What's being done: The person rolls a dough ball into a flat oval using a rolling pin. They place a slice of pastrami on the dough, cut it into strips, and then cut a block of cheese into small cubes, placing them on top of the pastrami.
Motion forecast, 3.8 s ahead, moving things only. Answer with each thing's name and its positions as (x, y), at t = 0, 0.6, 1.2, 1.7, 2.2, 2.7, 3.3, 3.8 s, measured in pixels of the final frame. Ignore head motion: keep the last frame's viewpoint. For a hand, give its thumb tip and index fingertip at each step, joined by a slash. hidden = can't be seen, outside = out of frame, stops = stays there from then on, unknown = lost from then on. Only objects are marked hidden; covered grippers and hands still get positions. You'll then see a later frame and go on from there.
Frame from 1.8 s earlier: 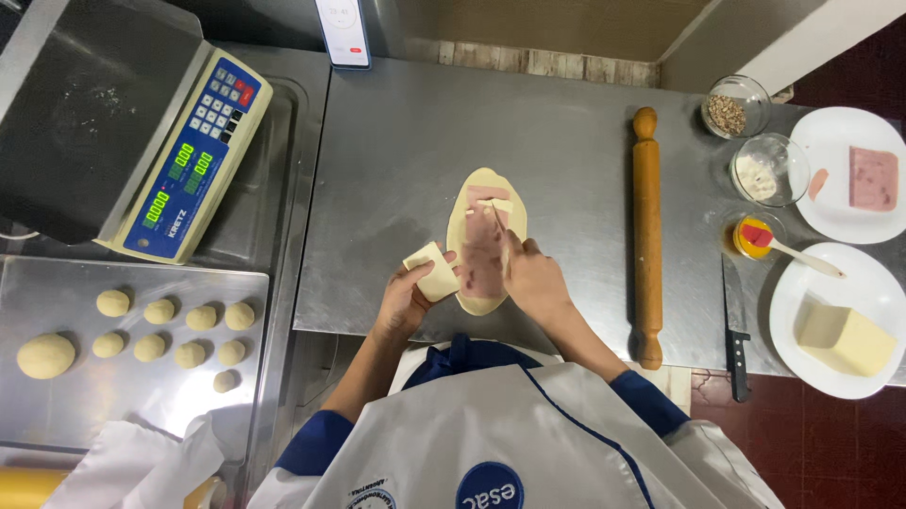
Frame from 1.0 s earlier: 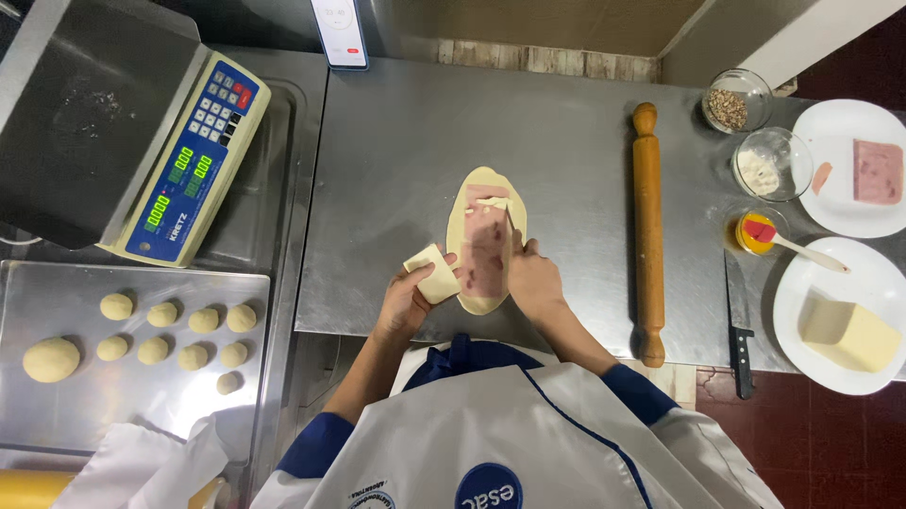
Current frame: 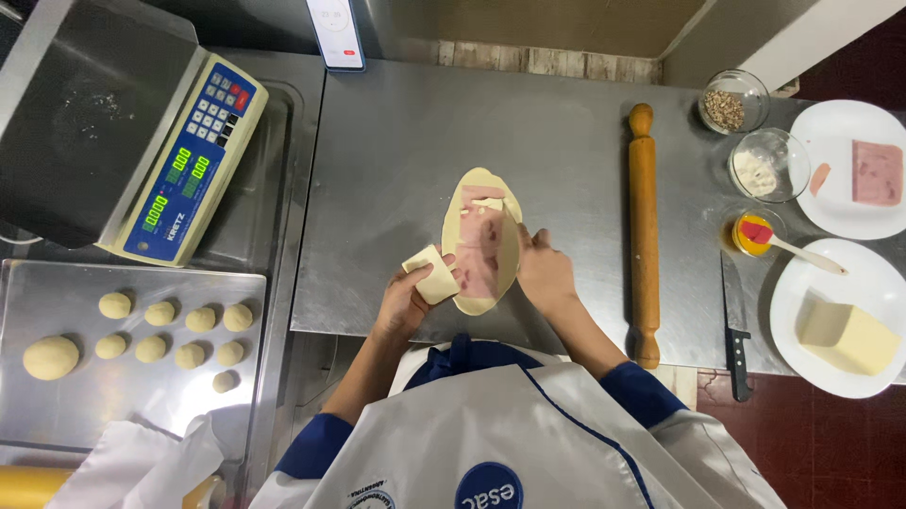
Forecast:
small knife: (515, 221) (501, 188) (510, 207) (488, 190) (485, 196) (499, 184) (474, 234) (486, 248)
cheese slice: (432, 276) (436, 277) (438, 276) (449, 276) (446, 277) (447, 271) (449, 264) (439, 268)
narrow cheese strip: (488, 204) (488, 204) (488, 204) (490, 203) (487, 203) (493, 192) (455, 242) (431, 246)
left hand: (430, 266)/(439, 248) (437, 268)/(442, 248) (439, 268)/(442, 247) (448, 262)/(450, 255) (445, 263)/(447, 256) (444, 254)/(451, 250) (455, 244)/(452, 244) (461, 250)/(448, 246)
right hand: (529, 265)/(521, 227) (516, 209)/(517, 190) (498, 216)/(516, 212) (496, 209)/(506, 200) (496, 207)/(496, 194) (495, 200)/(502, 186) (470, 254)/(479, 240) (523, 263)/(503, 250)

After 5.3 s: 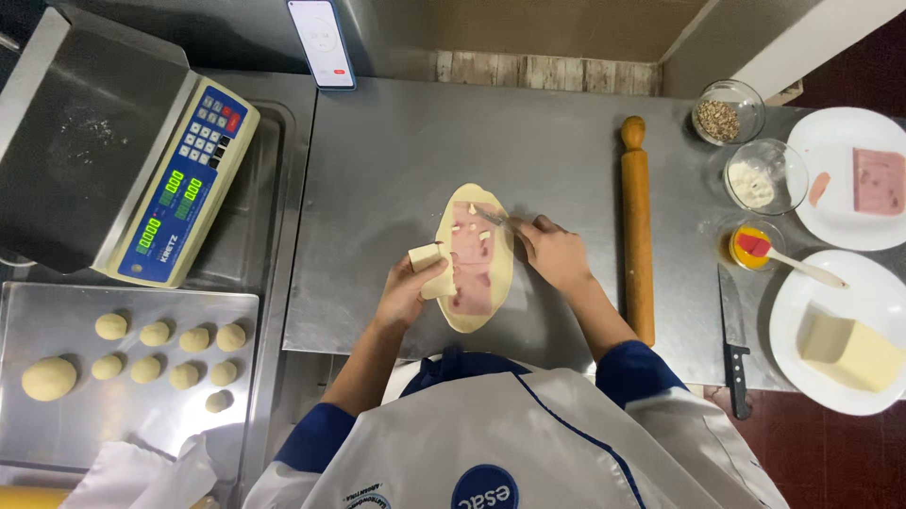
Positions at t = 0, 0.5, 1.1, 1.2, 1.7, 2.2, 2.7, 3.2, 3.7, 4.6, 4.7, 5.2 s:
small knife: (498, 222) (500, 237) (495, 241) (495, 240) (508, 225) (511, 233) (494, 243) (497, 227) (483, 217) (485, 248) (485, 248) (505, 236)
cheese slice: (433, 271) (440, 261) (446, 255) (449, 256) (441, 251) (441, 249) (441, 249) (437, 250) stops
left hand: (450, 263)/(444, 249) (465, 248)/(447, 241) (474, 246)/(455, 238) (473, 249)/(458, 241) (456, 244)/(445, 234) (467, 238)/(449, 230) (466, 247)/(447, 234) (461, 244)/(446, 232) (453, 247)/(438, 234) stops
right hand: (523, 234)/(517, 228) (527, 248)/(516, 243) (529, 252)/(515, 249) (529, 252)/(517, 245) (533, 239)/(522, 226) (539, 251)/(524, 236) (523, 254)/(509, 252) (519, 245)/(507, 231) (510, 240)/(497, 222) (518, 262)/(499, 254) (518, 261)/(498, 254) (533, 256)/(519, 243)

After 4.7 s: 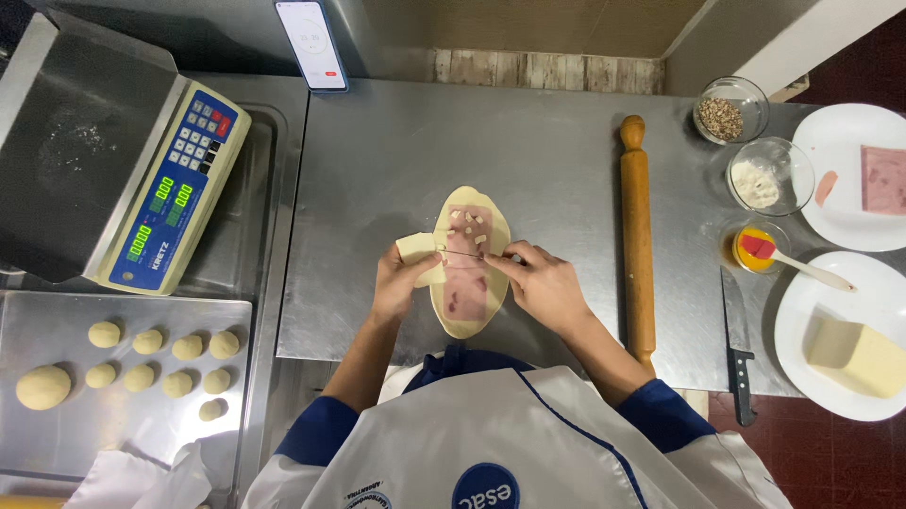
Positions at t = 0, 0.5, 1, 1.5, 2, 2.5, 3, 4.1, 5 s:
small knife: (477, 254) (498, 242) (504, 243) (506, 238) (473, 264) (470, 266) (490, 255) (478, 259) (480, 255)
right hand: (511, 268)/(491, 262) (527, 262)/(512, 249) (529, 262)/(518, 251) (531, 259)/(523, 245) (504, 283)/(488, 272) (501, 290)/(483, 275) (516, 280)/(498, 263) (505, 282)/(490, 266) (507, 277)/(491, 265)

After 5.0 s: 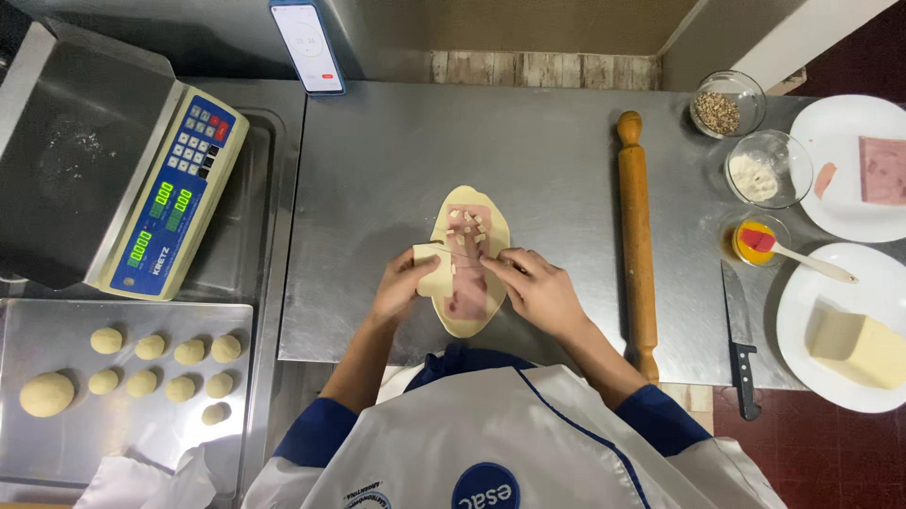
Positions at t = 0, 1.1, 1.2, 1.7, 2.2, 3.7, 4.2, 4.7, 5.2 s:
small knife: (477, 253) (472, 268) (473, 263) (470, 260) (488, 251) (485, 231) (477, 249) (478, 249) (485, 214)
cheese slice: (433, 270) (442, 288) stops
left hand: (444, 256)/(440, 253) (455, 282)/(455, 274) (459, 281)/(470, 261) (452, 256)/(448, 250) (458, 262)/(450, 260) (455, 266)/(451, 261) (450, 258)/(443, 254) (461, 260)/(455, 246) (452, 259)/(447, 253)
right hand: (505, 275)/(489, 263) (502, 280)/(490, 273) (505, 276)/(492, 266) (505, 272)/(486, 261) (533, 262)/(510, 255) (515, 255)/(503, 241) (514, 260)/(498, 255) (518, 266)/(500, 257) (513, 228)/(500, 218)

